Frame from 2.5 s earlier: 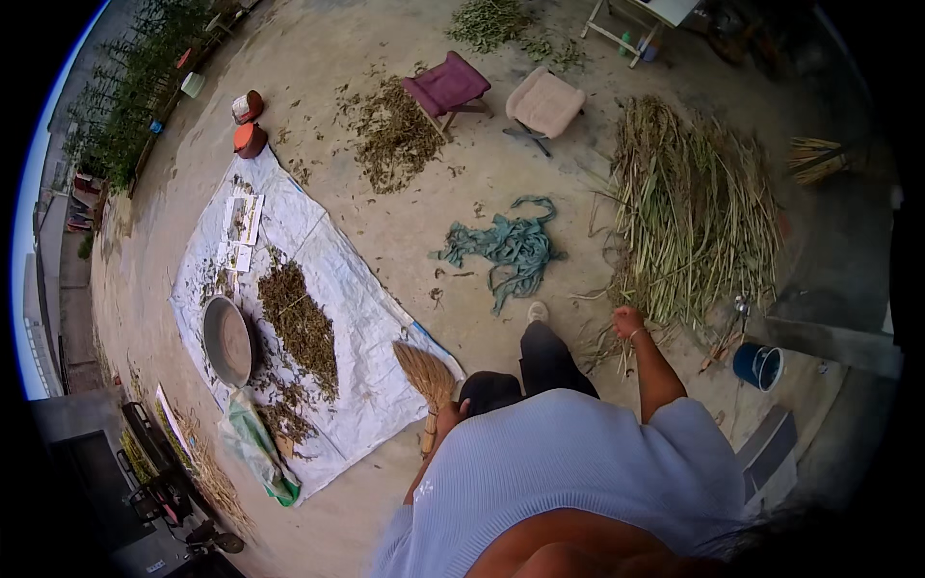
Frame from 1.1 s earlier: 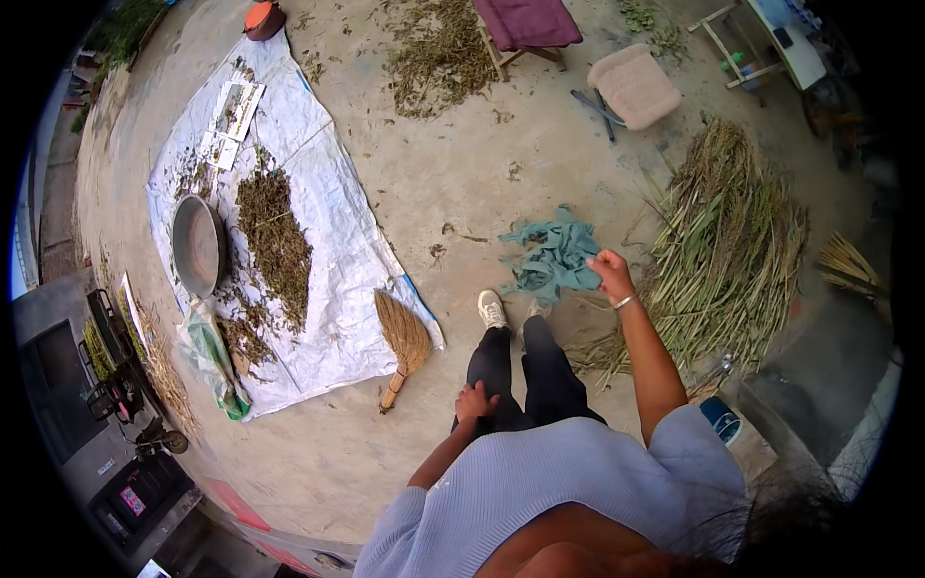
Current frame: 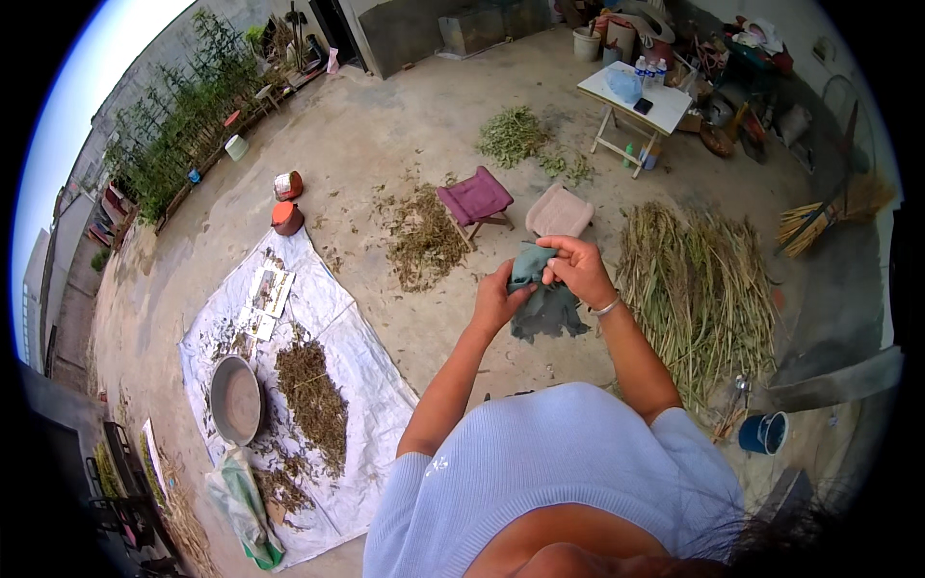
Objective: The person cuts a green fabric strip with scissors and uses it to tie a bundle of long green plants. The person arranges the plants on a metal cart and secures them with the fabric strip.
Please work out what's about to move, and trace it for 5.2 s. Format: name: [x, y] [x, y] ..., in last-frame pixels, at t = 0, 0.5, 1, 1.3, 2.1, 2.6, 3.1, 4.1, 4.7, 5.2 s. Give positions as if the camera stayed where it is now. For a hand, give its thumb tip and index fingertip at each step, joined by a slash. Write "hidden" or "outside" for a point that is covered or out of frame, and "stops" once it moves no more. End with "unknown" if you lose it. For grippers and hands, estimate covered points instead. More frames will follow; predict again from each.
tangled bundle of green fabric: [542, 293] [514, 310] [545, 310] [585, 321] [561, 318] [585, 329] [555, 346] [544, 343] [540, 344] [542, 350]
left hand: [533, 290]/[523, 263] [445, 277]/[440, 269] [437, 310]/[427, 311] [418, 317]/[405, 331] [373, 362]/[380, 376] [453, 404]/[435, 392] [510, 304]/[517, 304] [519, 318]/[516, 310] [522, 313]/[523, 310] [522, 315]/[521, 315]
right hand: [550, 261]/[540, 245] [558, 261]/[566, 262] [586, 252]/[590, 263] [634, 246]/[635, 259] [676, 236]/[679, 222] [603, 245]/[597, 227] [575, 319]/[572, 310] [536, 303]/[538, 306] [536, 312]/[536, 311] [537, 313]/[541, 311]

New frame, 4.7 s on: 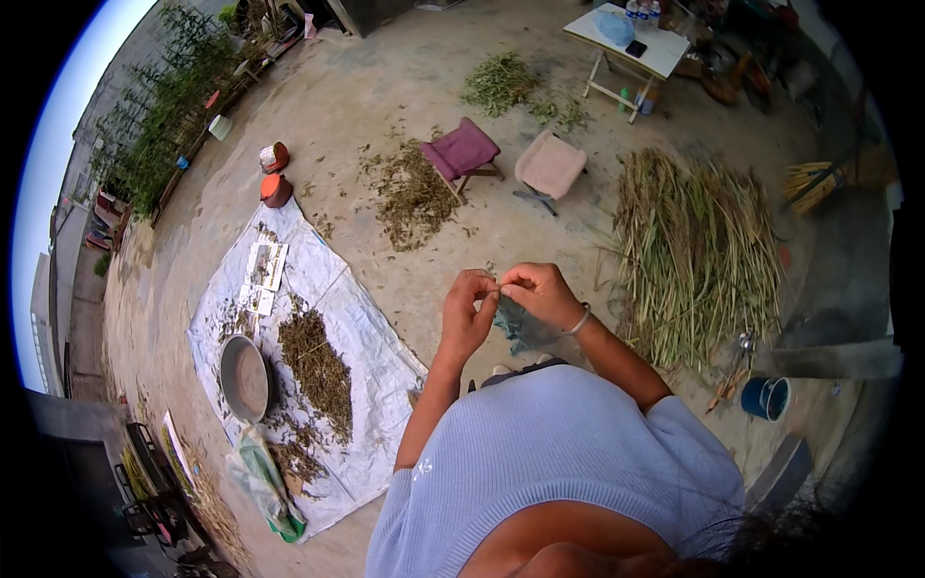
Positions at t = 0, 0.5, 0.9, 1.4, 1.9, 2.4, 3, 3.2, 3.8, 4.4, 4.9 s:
tangled bundle of green fabric: [513, 324] [517, 329] [495, 317] [487, 317] [492, 324] [530, 308] [548, 299] [521, 328] [603, 298] [518, 226] [400, 167]
long green fabric strip: hidden hidden hidden hidden hidden hidden [495, 293] [486, 301] [326, 423] [266, 279] [227, 255]
left hand: [492, 291]/[493, 288] [493, 292]/[493, 292] [421, 284]/[426, 286] [443, 271]/[449, 273] [315, 288]/[322, 289] [437, 328]/[418, 307] [453, 226]/[475, 259] [403, 245]/[435, 280] [109, 422]/[128, 418] [182, 278]/[190, 263] [179, 248]/[191, 238]
right hand: [507, 289]/[507, 288] [508, 291]/[512, 288] [509, 302]/[513, 300] [476, 318]/[473, 264] [565, 248]/[559, 255] [518, 262]/[511, 265] [502, 324]/[509, 310] [522, 313]/[526, 305] [623, 267]/[633, 264] [524, 181]/[535, 182] [398, 132]/[407, 137]

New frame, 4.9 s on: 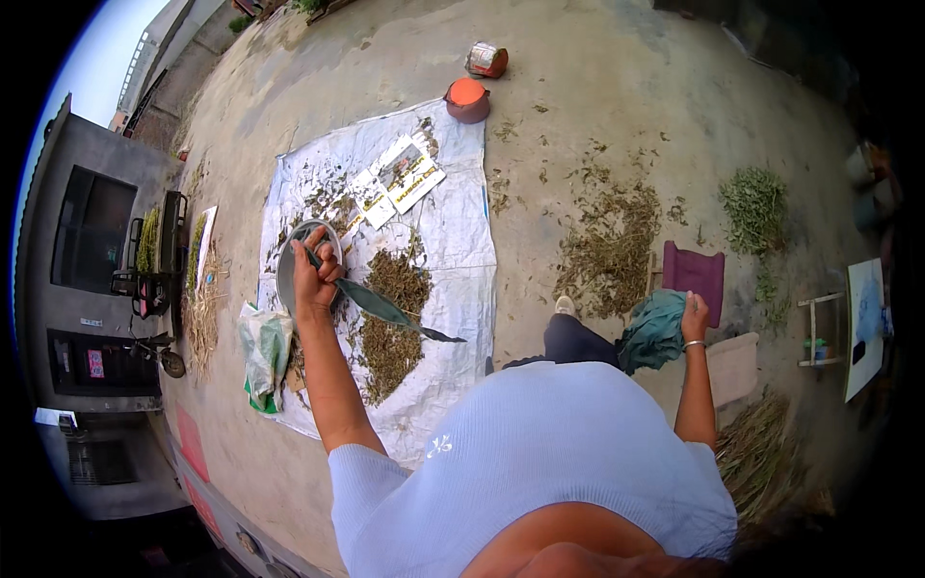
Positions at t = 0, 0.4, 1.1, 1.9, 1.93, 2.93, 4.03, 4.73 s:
tangled bundle of green fabric: [653, 331] [623, 225] [588, 138] [461, 49] [457, 48] [390, 42] [293, 97] [230, 171]
long green fabric strip: [376, 305] [354, 216] [308, 129] [281, 85] [278, 85] [237, 71] [198, 115] [180, 140]
left hand: [293, 239]/[322, 227] [306, 178]/[334, 178] [309, 111]/[304, 108] [273, 81]/[275, 85] [270, 82]/[272, 85] [227, 76]/[229, 75] [195, 116]/[196, 116] [177, 138]/[179, 138]
right hand: [689, 292]/[689, 302] [626, 163]/[633, 163] [551, 73]/[555, 73] [407, 10]/[413, 9] [403, 10]/[409, 9] [348, 30]/[356, 27] [254, 87]/[258, 85] [183, 137]/[180, 143]

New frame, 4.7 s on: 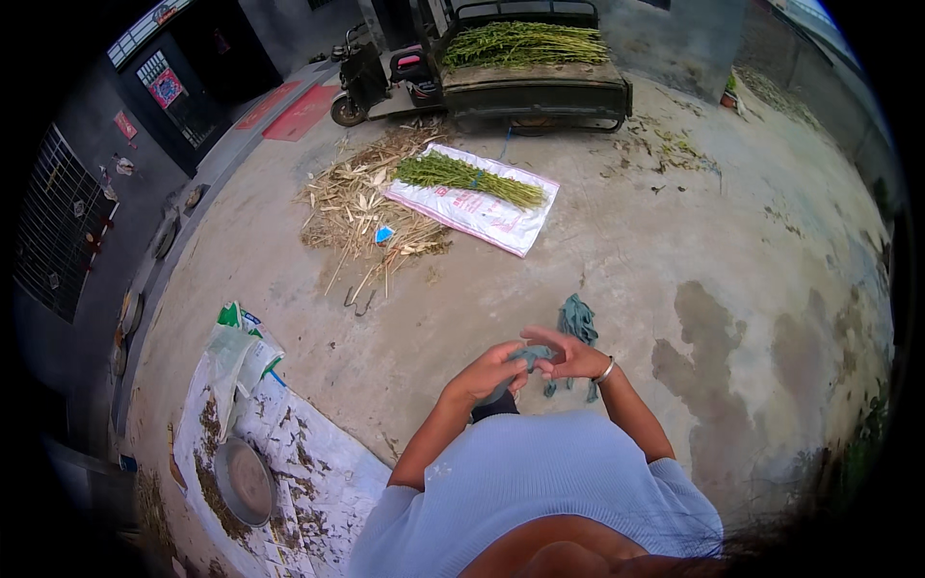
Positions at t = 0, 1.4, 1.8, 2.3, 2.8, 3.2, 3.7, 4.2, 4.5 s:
long green fabric strip: [522, 360] [584, 186] [574, 188] [570, 203] [568, 173] [570, 149] [565, 171] [554, 165] [552, 169]
left hand: [524, 359]/[534, 356] [453, 193]/[445, 201] [432, 194]/[425, 202] [406, 222]/[400, 226] [470, 232]/[461, 223] [565, 164]/[564, 151] [561, 175]/[561, 172] [551, 158]/[550, 157] [552, 161]/[552, 156]
right hand: [546, 364]/[537, 331] [731, 178]/[727, 186] [732, 183]/[727, 188] [748, 181]/[742, 186] [666, 104]/[662, 113] [578, 138]/[575, 141] [582, 151]/[584, 151] [566, 158]/[570, 159] [565, 163]/[562, 161]

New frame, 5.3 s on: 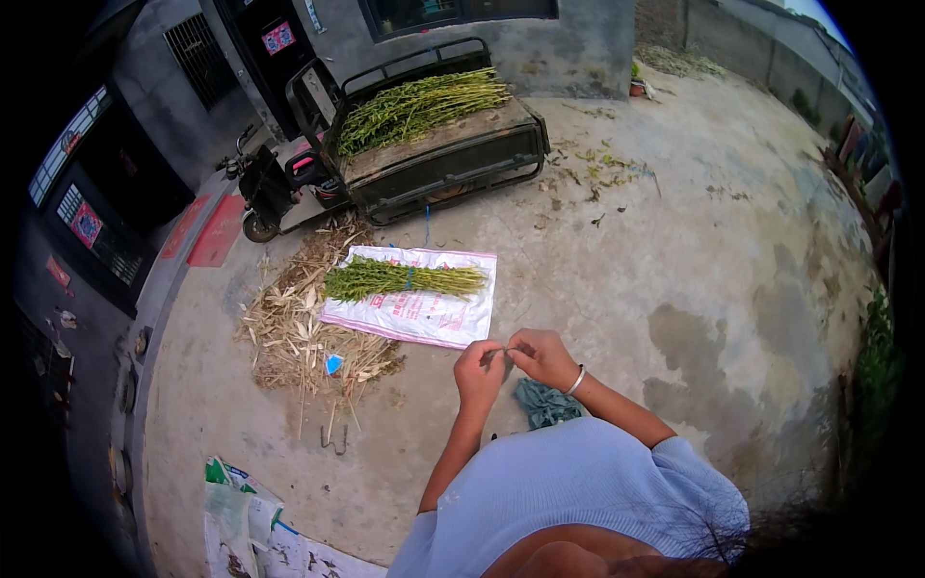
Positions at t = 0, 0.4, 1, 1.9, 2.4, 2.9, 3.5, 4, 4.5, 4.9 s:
long green fabric strip: [504, 361] [503, 393] [566, 324] [520, 206] [523, 188] [549, 132] [552, 97] [556, 76] [546, 53] [522, 24]
left hand: [499, 351]/[497, 341] [506, 345]/[507, 341] [559, 281]/[561, 279] [378, 213]/[382, 210] [370, 221]/[365, 228] [410, 158]/[400, 164] [441, 119]/[434, 123] [462, 88]/[458, 92] [470, 59]/[469, 62] [511, 20]/[511, 20]
right hand: [513, 355]/[515, 351] [523, 347]/[523, 342] [572, 298]/[572, 286] [598, 209]/[603, 210] [624, 169]/[624, 169] [621, 110]/[617, 109] [610, 83]/[611, 83] [612, 67]/[611, 67] [583, 44]/[582, 44] [527, 21]/[526, 21]

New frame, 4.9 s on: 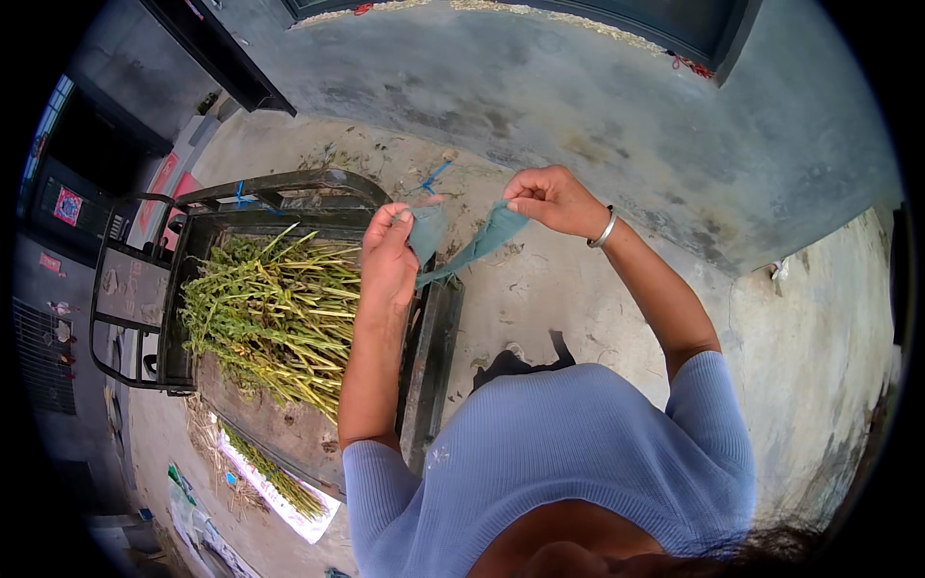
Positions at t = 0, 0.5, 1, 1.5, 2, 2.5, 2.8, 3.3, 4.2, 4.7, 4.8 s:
long green fabric strip: [462, 254] [474, 63] [407, 71] [370, 127] [324, 121] [302, 110] [285, 107] [262, 116] [242, 68] [243, 61] [244, 75]
orange-handled scissors: [361, 10] [361, 10] [361, 10] [361, 10] [361, 10] [355, 14] [362, 17] [337, 13] [310, 98] [309, 127] [305, 121]
left hand: [403, 215]/[406, 210] [459, 25]/[461, 26] [333, 15]/[337, 14] [306, 135]/[310, 129] [301, 125]/[300, 123] [279, 115]/[278, 114] [261, 118]/[260, 117] [232, 125]/[231, 125] [208, 74]/[210, 70] [211, 65]/[213, 64] [204, 81]/[206, 80]
right hand: [518, 205]/[516, 203] [485, 40]/[474, 29] [479, 116]/[471, 118] [463, 66]/[459, 71] [399, 52]/[400, 55] [360, 14]/[360, 12] [364, 15]/[363, 13] [333, 17]/[329, 13] [310, 99]/[302, 108] [303, 126]/[305, 130] [301, 122]/[301, 124]

